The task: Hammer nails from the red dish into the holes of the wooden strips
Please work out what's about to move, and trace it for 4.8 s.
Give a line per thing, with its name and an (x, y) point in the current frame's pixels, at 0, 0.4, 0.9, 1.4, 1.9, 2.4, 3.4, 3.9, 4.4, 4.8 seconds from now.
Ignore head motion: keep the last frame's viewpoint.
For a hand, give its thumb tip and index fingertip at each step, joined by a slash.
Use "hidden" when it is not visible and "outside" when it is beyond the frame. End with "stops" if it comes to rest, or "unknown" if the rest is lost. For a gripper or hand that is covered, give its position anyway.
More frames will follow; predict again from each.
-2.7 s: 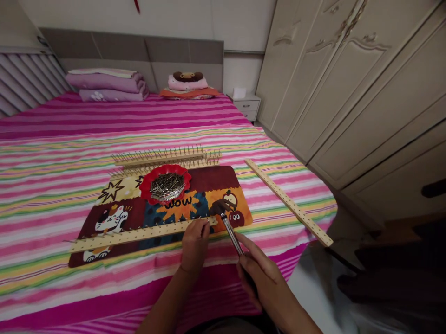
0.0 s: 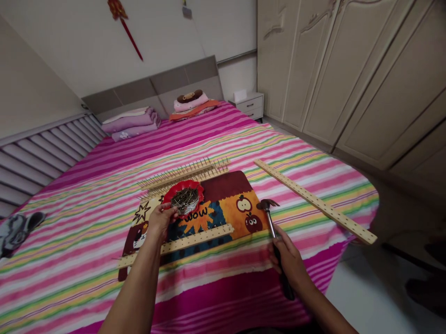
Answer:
claw hammer with black grip: (274, 239) (276, 240) (276, 241) (275, 240) (275, 240) (274, 250) stops
small steel nail: (175, 210) (183, 213) (212, 233) (215, 230) (215, 230) (218, 230) (215, 231) hidden hidden hidden
left hand: (178, 206)/(170, 204) (181, 213)/(181, 208) (216, 236)/(211, 233) (216, 231)/(214, 230) (216, 230)/(215, 231) (218, 233)/(219, 231) (212, 237)/(215, 233) (181, 210)/(181, 214) unknown
right hand: (273, 237)/(272, 223) (274, 237)/(272, 223) (274, 237)/(273, 223) (274, 237)/(273, 223) (273, 237)/(273, 223) (270, 245)/(271, 228) (262, 246)/(265, 227) (268, 244)/(271, 229) stops

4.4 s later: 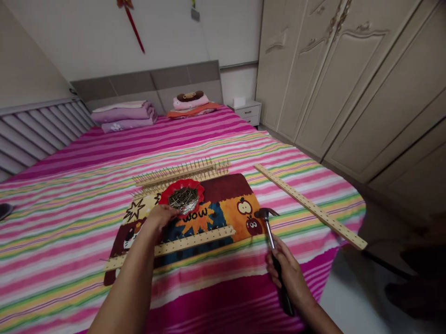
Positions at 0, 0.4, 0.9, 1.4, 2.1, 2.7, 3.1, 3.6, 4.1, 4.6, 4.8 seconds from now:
claw hammer with black grip: (274, 252) (273, 254) (274, 255) (274, 254) (266, 264) (245, 273) (272, 248) stops
small steel nail: hidden (176, 220) (199, 235) (210, 233) (213, 232) (213, 234) (213, 233) hidden hidden hidden hidden
right hand: (272, 247)/(272, 233) (271, 248)/(271, 233) (272, 249)/(271, 235) (272, 250)/(271, 235) (265, 261)/(261, 240) (241, 271)/(235, 248) (267, 242)/(269, 226) (269, 245)/(270, 231) stops

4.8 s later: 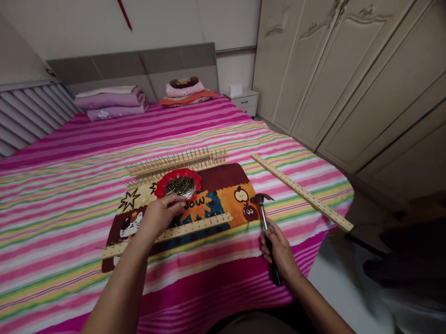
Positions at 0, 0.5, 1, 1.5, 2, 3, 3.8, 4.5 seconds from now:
claw hammer with black grip: (267, 234) (267, 235) (267, 234) (266, 238) (235, 254) (265, 235) stops
small steel nail: (186, 201) (203, 220) (204, 220) (205, 220) (204, 222) hidden hidden hidden
small steel nail: hidden hidden hidden hidden hidden hidden (174, 195) (194, 224)
left hand: (185, 204)/(185, 202) (202, 222)/(203, 224) (203, 223)/(203, 223) (204, 224)/(205, 225) (203, 226)/(206, 227) (175, 200)/(178, 199) (175, 195)/(175, 196) (193, 227)/(192, 227)
right hand: (265, 230)/(265, 217) (265, 230)/(265, 217) (264, 230)/(264, 217) (264, 235)/(263, 219) (233, 254)/(224, 234) (263, 229)/(263, 217) stops

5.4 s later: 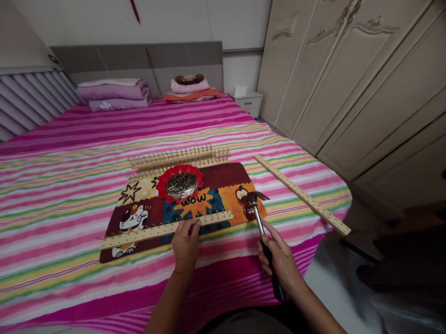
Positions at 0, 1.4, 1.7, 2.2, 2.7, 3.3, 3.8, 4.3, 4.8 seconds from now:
claw hammer with black grip: (264, 238) (263, 233) (263, 232) (263, 232) (263, 233) (263, 233) (263, 233) (255, 239) (219, 253)
small steel nail: hidden hidden hidden hidden (173, 203) (185, 225) (191, 222) stops
left hand: (197, 222)/(199, 223) (181, 214)/(183, 212) (180, 194)/(182, 194) (181, 193)/(182, 196) (175, 203)/(172, 199) (187, 229)/(185, 225) (191, 223)/(190, 224) (191, 224)/(192, 225) (191, 225)/(193, 227)
right hand: (262, 234)/(260, 218) (262, 227)/(262, 216) (262, 227)/(262, 217) (262, 227)/(262, 217) (262, 228)/(262, 216) (262, 229)/(262, 216) (262, 229)/(262, 216) (253, 238)/(251, 221) (217, 253)/(206, 236)

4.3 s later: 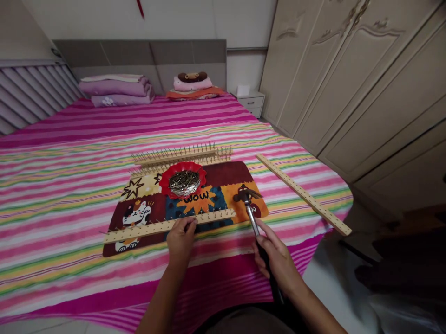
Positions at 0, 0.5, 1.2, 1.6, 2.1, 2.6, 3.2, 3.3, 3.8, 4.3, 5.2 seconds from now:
claw hammer with black grip: (259, 237) (223, 250) (230, 243) (247, 230) (264, 229) (263, 229) (262, 231) (263, 230) (263, 230) (262, 229) (228, 250)
small steel nail: hidden hidden hidden hidden hidden hidden (172, 193) (174, 200) (175, 223) (184, 220) (188, 221)
left hand: (195, 221)/(195, 222) (194, 222)/(196, 223) (195, 222)/(197, 223) (194, 222)/(196, 222) (175, 192)/(176, 193) (184, 191)/(185, 195) (173, 196)/(170, 191) (172, 203)/(170, 197) (172, 223)/(165, 219) (185, 220)/(182, 219) (187, 223)/(189, 223)
right hand: (257, 235)/(254, 219) (221, 249)/(210, 232) (228, 245)/(220, 225) (244, 227)/(241, 211) (262, 225)/(262, 214) (262, 225)/(261, 213) (261, 226)/(261, 213) (261, 226)/(261, 214) (261, 227)/(261, 214) (261, 227)/(261, 214) (227, 247)/(220, 228)

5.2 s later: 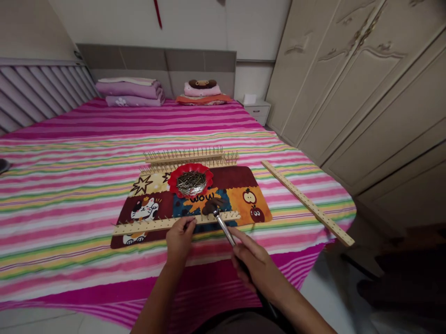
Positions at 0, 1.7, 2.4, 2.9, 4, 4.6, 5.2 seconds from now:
claw hammer with black grip: (235, 248) (270, 237) (270, 237) (270, 237) (258, 241) (213, 248) (267, 232)
small steel nail: hidden hidden (182, 196) (175, 220) (188, 219) (186, 222) hidden
left hand: (195, 220)/(195, 220) (192, 192)/(193, 193) (183, 201)/(181, 196) (176, 223)/(174, 218) (188, 221)/(188, 221) (186, 223)/(189, 222) (175, 214)/(176, 212)
right hand: (234, 244)/(227, 227) (269, 230)/(269, 220) (268, 231)/(269, 221) (269, 233)/(269, 221) (256, 238)/(253, 220) (209, 247)/(200, 232) (264, 225)/(264, 214)

